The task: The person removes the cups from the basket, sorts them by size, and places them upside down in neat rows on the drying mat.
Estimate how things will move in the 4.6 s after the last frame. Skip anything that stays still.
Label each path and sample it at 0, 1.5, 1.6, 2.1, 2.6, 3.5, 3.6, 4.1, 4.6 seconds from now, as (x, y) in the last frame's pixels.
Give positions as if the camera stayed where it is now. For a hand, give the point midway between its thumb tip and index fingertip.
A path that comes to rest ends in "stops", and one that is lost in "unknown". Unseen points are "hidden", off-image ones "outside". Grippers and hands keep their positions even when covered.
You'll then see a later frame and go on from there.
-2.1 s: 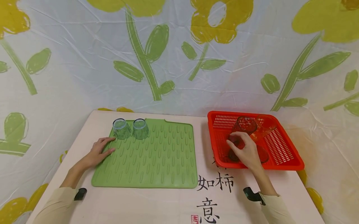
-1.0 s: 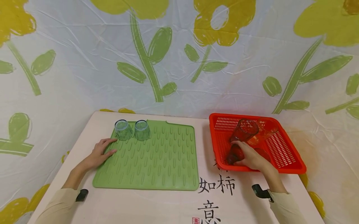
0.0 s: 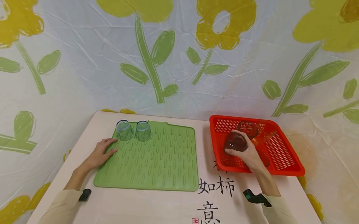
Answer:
short smoky gray glass: (235, 143) (203, 133) (201, 133) (191, 135) (183, 137) (175, 141) (174, 141) stops
left hand: (117, 145) (141, 142) (144, 141) (156, 139) (169, 141) (174, 143) (173, 143) (169, 140) (174, 141)
right hand: (231, 141) (200, 131) (198, 132) (187, 134) (180, 135) (173, 138) (174, 138) (176, 140) (170, 147)

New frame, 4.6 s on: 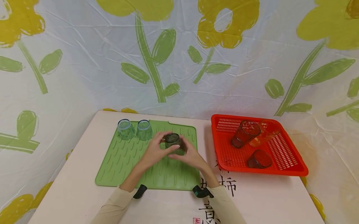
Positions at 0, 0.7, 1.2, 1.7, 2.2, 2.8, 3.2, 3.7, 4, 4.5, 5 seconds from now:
short smoky gray glass: (173, 142) (175, 140) (173, 135) (170, 131) (167, 129) (163, 130) stops
left hand: (176, 140) (166, 139) (150, 141) (133, 142) (121, 144) (114, 144) (116, 147) stops
right hand: (171, 146) (171, 141) (171, 134) (168, 129) (165, 128) (161, 129) (161, 129) (166, 130) (170, 130) (177, 130) (189, 134)

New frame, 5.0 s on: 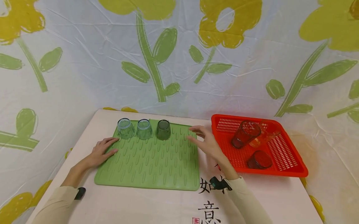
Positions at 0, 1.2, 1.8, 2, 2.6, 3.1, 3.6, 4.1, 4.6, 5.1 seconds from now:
short smoky gray glass: (259, 161) (259, 161) (259, 161) (259, 161) (258, 158) (260, 153) (264, 147) (260, 145) (250, 139) (236, 135)
left hand: (117, 145) (117, 145) (117, 145) (117, 146) (117, 146) (117, 145) (117, 145) (118, 144) (125, 140) (137, 136)
right hand: (189, 134) (236, 142) (253, 149) (255, 152) (258, 158) (258, 151) (260, 144) (255, 140) (245, 134) (231, 131)

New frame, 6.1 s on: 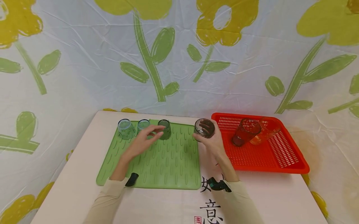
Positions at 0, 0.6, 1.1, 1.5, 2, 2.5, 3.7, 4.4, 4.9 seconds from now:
short smoky gray glass: (204, 129) (189, 131) (183, 133) (183, 134) (183, 136) (181, 137) (184, 132) (184, 128) (184, 128)
left hand: (164, 132) (178, 135) (182, 136) (183, 137) (179, 134) (183, 136) (166, 136) (148, 143) (133, 144)
right hand: (200, 128) (185, 129) (180, 129) (183, 131) (186, 133) (180, 140) (182, 129) (182, 126) (182, 126)

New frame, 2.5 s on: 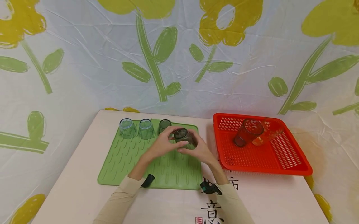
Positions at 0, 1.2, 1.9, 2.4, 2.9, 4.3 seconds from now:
short smoky gray glass: (183, 137) (186, 132) (186, 128) stops
left hand: (185, 136) (168, 136) (149, 143) (134, 144) (126, 143) (118, 145)
right hand: (182, 140) (183, 129) (184, 126) (183, 126) (182, 125) (188, 124)

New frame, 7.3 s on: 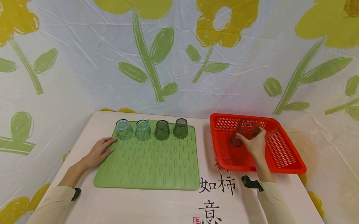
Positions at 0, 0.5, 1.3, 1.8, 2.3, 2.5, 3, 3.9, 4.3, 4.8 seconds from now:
tall smoky gray glass: (245, 132) (244, 132) (245, 135) (246, 133) (245, 129) (244, 127) (231, 124) (204, 128) (194, 129) (187, 130)
left hand: (115, 146) (115, 146) (115, 146) (118, 145) (126, 139) (129, 138) (139, 134) (162, 132) (174, 133) (181, 135)
right hand: (250, 130) (247, 131) (245, 129) (246, 127) (243, 124) (241, 121) (229, 119) (202, 123) (193, 125) (187, 126)

